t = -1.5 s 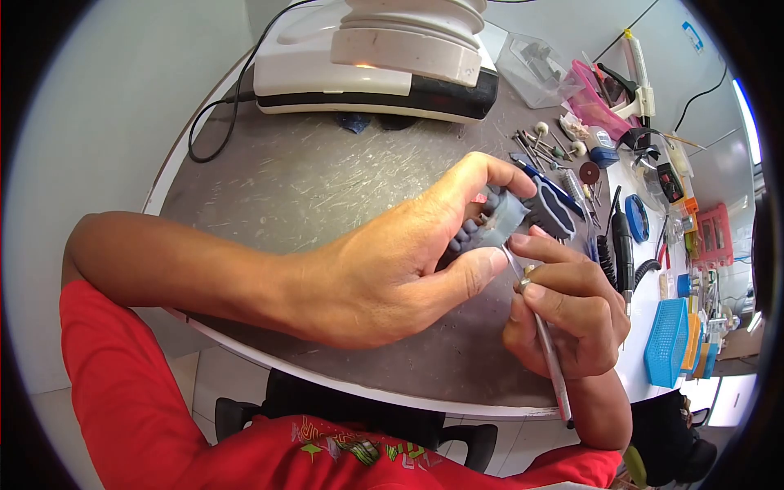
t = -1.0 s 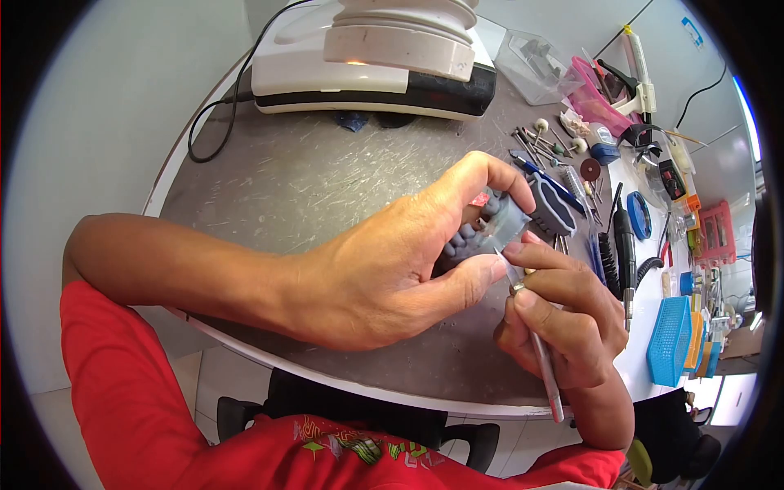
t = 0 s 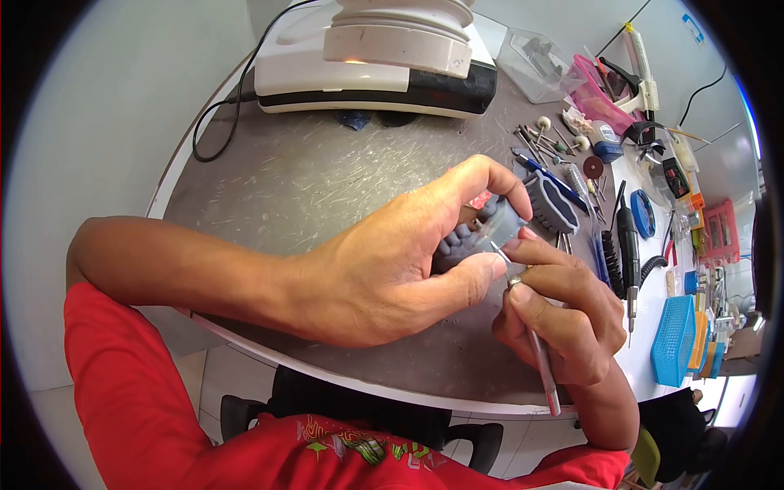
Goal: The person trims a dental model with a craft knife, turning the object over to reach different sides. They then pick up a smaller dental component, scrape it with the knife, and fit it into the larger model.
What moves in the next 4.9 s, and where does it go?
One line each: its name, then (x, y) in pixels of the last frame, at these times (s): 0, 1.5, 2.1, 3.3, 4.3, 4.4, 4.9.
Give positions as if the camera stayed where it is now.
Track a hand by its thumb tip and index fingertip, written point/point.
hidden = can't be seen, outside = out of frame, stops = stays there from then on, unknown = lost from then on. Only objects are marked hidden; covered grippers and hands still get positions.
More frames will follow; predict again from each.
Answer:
silver craft knife: (533, 333) (530, 340) (528, 341) (530, 345) (533, 346) stops
left hand: (497, 275)/(515, 216) (500, 276)/(505, 227) (504, 271)/(509, 221) (501, 279)/(506, 228) (500, 281)/(504, 234) stops

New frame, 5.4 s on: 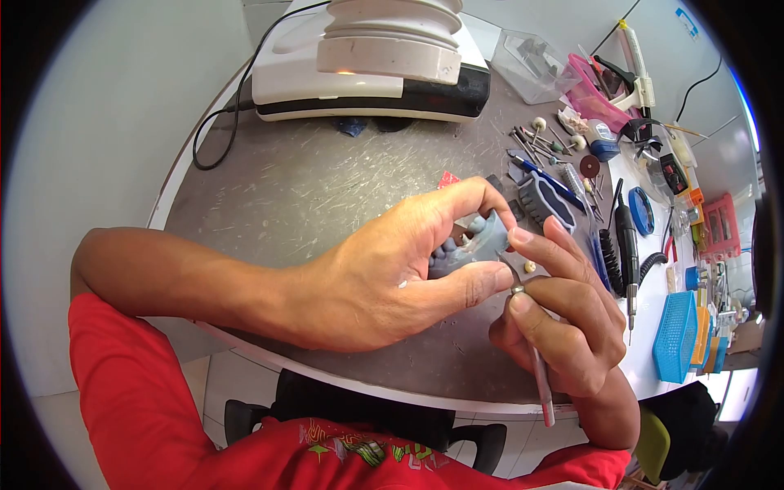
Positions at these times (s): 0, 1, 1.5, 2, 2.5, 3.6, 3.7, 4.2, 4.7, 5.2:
gray dental arch model: (478, 246) (482, 246) (482, 248) (482, 247) (487, 236) (496, 197) (493, 198) (488, 197) (488, 197) (488, 208)
silver craft knife: (534, 348) (543, 347) (542, 346) (547, 344) (559, 331) (561, 281) (557, 281) (557, 277) (563, 280) (582, 277)
left hand: (497, 281)/(500, 240) (506, 282)/(506, 232) (504, 281)/(502, 239) (510, 278)/(501, 245) (523, 267)/(506, 236) (493, 200)/(516, 180) (491, 196)/(516, 180) (490, 194)/(511, 187) (476, 193)/(513, 193) (476, 212)/(506, 192)
right hand: (498, 302)/(517, 301) (491, 307)/(526, 296) (492, 301)/(524, 295) (499, 299)/(528, 295) (520, 274)/(540, 281) (521, 243)/(549, 236) (518, 245)/(544, 237) (523, 240)/(543, 233) (524, 247)/(543, 235) (551, 237)/(577, 222)

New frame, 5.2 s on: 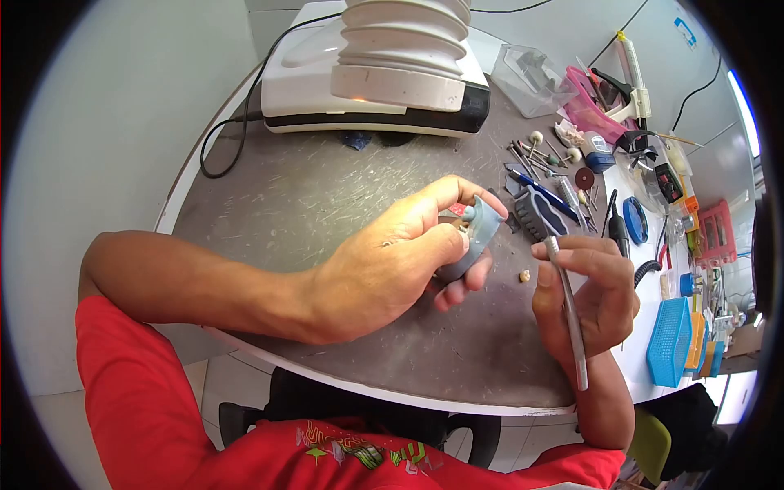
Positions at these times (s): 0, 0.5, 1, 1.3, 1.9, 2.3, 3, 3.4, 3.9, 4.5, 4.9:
gray dental arch model: (479, 235) (478, 228) (475, 222) (476, 250) (482, 234) (483, 233) (478, 252) (476, 238) (487, 243) (494, 228) (492, 227)
silver craft knife: (568, 301) (539, 325) (579, 296) (552, 295) (556, 289) (554, 287) (561, 321) (547, 318) (530, 321) (523, 324) (522, 322)
left hand: (466, 242)/(497, 217) (476, 241)/(497, 202) (473, 235)/(492, 191) (482, 226)/(490, 187) (482, 234)/(477, 186) (486, 228)/(479, 185) (495, 239)/(516, 197) (498, 291)/(516, 208) (483, 289)/(522, 217) (484, 276)/(532, 185) (486, 278)/(535, 182)
right hand: (540, 261)/(566, 249) (501, 292)/(522, 283) (534, 265)/(550, 251) (484, 290)/(515, 260) (502, 275)/(519, 254) (499, 272)/(518, 246) (528, 367)/(526, 272) (520, 297)/(544, 280) (502, 310)/(522, 287) (500, 308)/(521, 290) (500, 308)/(523, 294)

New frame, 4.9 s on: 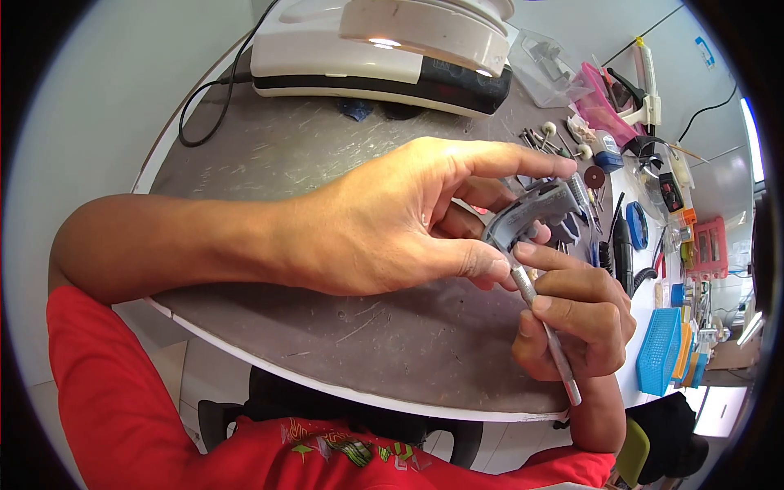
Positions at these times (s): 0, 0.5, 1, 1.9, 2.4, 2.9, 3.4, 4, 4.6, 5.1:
gray dental arch model: (519, 214) (509, 208) (505, 204) (494, 207) (486, 209) (486, 211) (490, 217) (489, 217) (496, 220) (498, 222)
silver craft knife: (546, 326) (539, 313) (535, 306) (526, 303) (521, 301) (512, 301) (509, 305) (510, 305) (533, 311) (531, 308)
left hand: (511, 274)/(567, 170) (493, 271)/(545, 169) (491, 255)/(528, 174) (479, 254)/(489, 196) (477, 248)/(473, 198) (476, 248)/(476, 213) (475, 249)/(470, 216) (474, 250)/(475, 211) (492, 211)/(493, 198) (497, 211)/(499, 193)
right hand: (521, 309)/(549, 294) (511, 291)/(533, 280) (504, 284)/(524, 273) (502, 288)/(516, 275) (499, 294)/(513, 274) (498, 284)/(509, 280) (505, 285)/(509, 298) (505, 275)/(513, 288) (522, 277)/(535, 278) (509, 282)/(522, 278)

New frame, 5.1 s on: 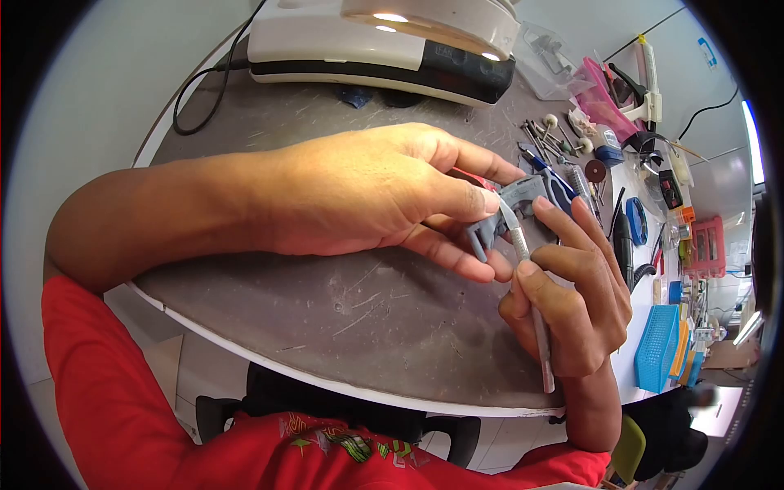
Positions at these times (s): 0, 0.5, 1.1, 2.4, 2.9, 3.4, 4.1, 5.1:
gray dental arch model: (502, 212) (499, 214) (500, 216) (483, 222) (486, 228) (490, 232) (495, 244) (488, 246)
silver craft knife: (534, 300) (547, 301) (541, 300) (583, 273) (548, 301) (532, 305) (538, 316) (537, 323)
left hand: (503, 200)/(502, 183) (499, 209)/(498, 186) (500, 199)/(509, 192) (499, 211)/(497, 233) (518, 215)/(525, 188) (494, 227)/(501, 198) (504, 250)/(510, 233) (498, 260)/(517, 220)
right hand: (512, 273)/(526, 269) (528, 264)/(544, 271) (516, 267)/(531, 270) (568, 231)/(577, 232) (524, 264)/(544, 254) (510, 275)/(526, 264) (521, 282)/(538, 277) (513, 296)/(538, 283)

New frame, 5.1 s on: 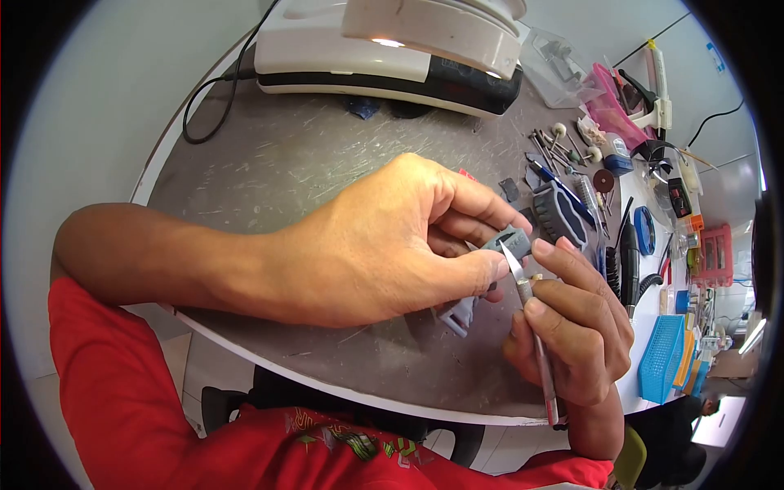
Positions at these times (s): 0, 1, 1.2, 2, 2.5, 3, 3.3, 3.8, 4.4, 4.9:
gray dental arch model: (492, 260) (495, 257) (500, 237) (496, 213) (501, 221) (505, 224) (506, 229) (507, 235) (510, 243) (516, 218)
silver craft knife: (538, 337) (585, 306) (586, 301) (570, 319) (588, 323) (603, 313) (611, 309) (624, 283) (621, 314) (588, 328)
left hand: (502, 275)/(523, 234) (509, 283)/(520, 258) (518, 259)/(539, 225) (477, 259)/(518, 176) (496, 265)/(523, 178) (498, 269)/(518, 194) (507, 270)/(523, 199) (511, 268)/(526, 208) (506, 265)/(528, 234) (521, 255)/(549, 184)
right hand: (515, 310)/(540, 299) (567, 260)/(589, 247) (548, 265)/(580, 246) (537, 277)/(572, 266) (544, 288)/(575, 270) (551, 275)/(571, 257) (559, 272)/(578, 254) (564, 269)/(584, 245) (566, 277)/(581, 268) (548, 295)/(586, 288)

